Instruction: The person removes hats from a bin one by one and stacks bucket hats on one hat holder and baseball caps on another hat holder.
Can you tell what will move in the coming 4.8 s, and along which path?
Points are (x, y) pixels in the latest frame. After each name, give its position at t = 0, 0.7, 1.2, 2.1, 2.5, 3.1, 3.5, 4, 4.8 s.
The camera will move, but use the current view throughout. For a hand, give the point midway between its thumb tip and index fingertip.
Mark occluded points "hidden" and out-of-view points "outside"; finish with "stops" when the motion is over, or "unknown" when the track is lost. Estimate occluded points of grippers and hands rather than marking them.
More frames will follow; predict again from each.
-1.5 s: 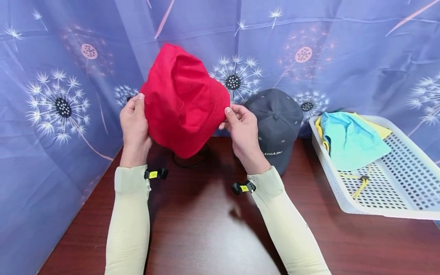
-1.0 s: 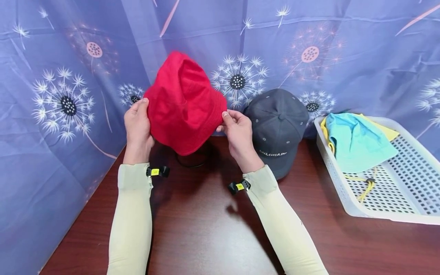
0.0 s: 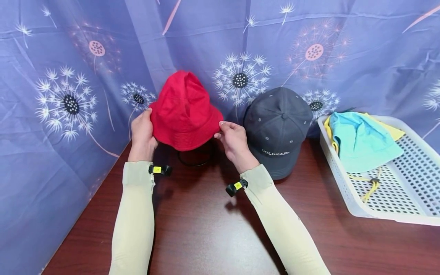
red bucket hat: (185, 112) (189, 120) (191, 123) stops
left hand: (156, 107) (160, 118) (164, 125) (164, 127) (162, 124) (155, 108) (163, 101) (173, 100) (206, 114)
right hand: (221, 123) (222, 129) (222, 132) (224, 131) (224, 129) (226, 124) (224, 126) (228, 133) (260, 129)

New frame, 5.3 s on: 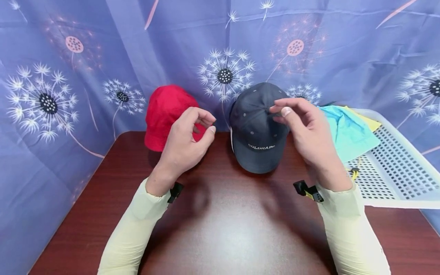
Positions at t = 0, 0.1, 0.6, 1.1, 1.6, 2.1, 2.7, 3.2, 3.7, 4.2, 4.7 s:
light blue bucket hat: (349, 134) (349, 134) (349, 134) (349, 134) (349, 134) (349, 134) (338, 136) (337, 136) (340, 137) stops
left hand: (215, 125) (220, 128) (249, 150) (270, 166) (298, 177) (334, 184) (342, 186) stops
right hand: (281, 106) (290, 102) (335, 89) (352, 89) (346, 87) (333, 97) (321, 115) (332, 119) (333, 119) (329, 116) (347, 112)

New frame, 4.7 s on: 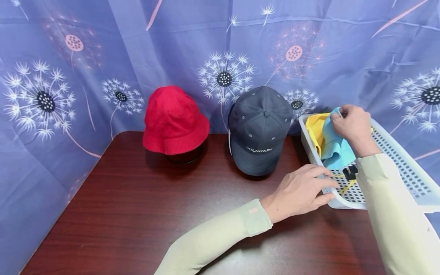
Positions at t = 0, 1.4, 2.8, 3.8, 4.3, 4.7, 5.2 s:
light blue bucket hat: (338, 142) (348, 125) (344, 136) (337, 165) (332, 173) (335, 157) (281, 160)
left hand: (338, 192) (335, 188) (326, 186) (282, 165) (278, 174) (280, 169) (270, 152)
right hand: (343, 117) (374, 99) (381, 103) (374, 119) (361, 124) unknown

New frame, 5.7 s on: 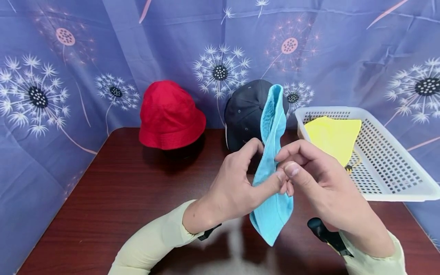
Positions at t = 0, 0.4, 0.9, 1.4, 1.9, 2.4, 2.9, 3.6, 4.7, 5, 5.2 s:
light blue bucket hat: (274, 161) (270, 157) (275, 158) (275, 155) (276, 159) (277, 156) (279, 128) (280, 120) (268, 101) (266, 93) (266, 92)
left hand: (278, 169) (279, 186) (277, 185) (274, 179) (265, 176) (261, 170) (227, 136) (196, 115) (184, 106) stops
right hand: (282, 166) (272, 174) (278, 165) (281, 160) (278, 165) (278, 160) (311, 138) (354, 123) (349, 115) (344, 117) (335, 115)

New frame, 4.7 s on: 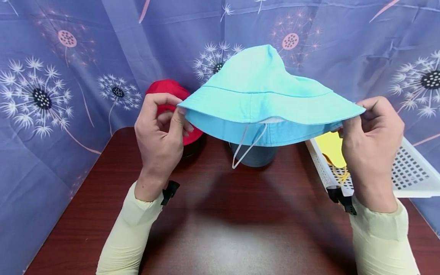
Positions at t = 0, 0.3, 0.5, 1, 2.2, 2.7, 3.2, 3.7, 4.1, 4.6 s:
light blue bucket hat: (268, 98) (266, 90) (266, 89) (257, 90) (245, 96) (217, 87) (194, 85) (172, 86) (166, 89) (166, 93)
left hand: (184, 104) (182, 103) (181, 103) (176, 101) (176, 97) (157, 85) (142, 82) (132, 82) (131, 87) (130, 91)
right hand: (351, 111) (347, 113) (337, 110) (333, 112) (310, 103) (279, 96) (250, 98) (221, 100) (209, 101) (204, 104)

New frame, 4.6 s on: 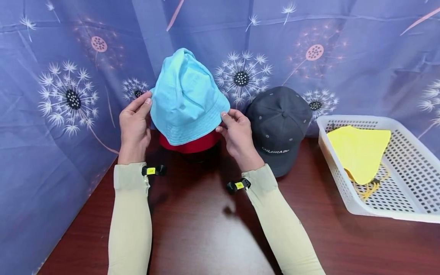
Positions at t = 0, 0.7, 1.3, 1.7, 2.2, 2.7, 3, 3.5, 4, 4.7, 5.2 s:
light blue bucket hat: (188, 99) (188, 108) (189, 112) (190, 116) (191, 119) stops
left hand: (153, 95) (157, 107) (159, 112) (161, 116) (163, 120) (164, 120) (165, 120) (164, 121) (164, 118) (161, 103) (170, 98)
right hand: (224, 112) (224, 120) (226, 121) (225, 126) (224, 130) (224, 131) (224, 131) (225, 131) (224, 132) (222, 138) (226, 143)

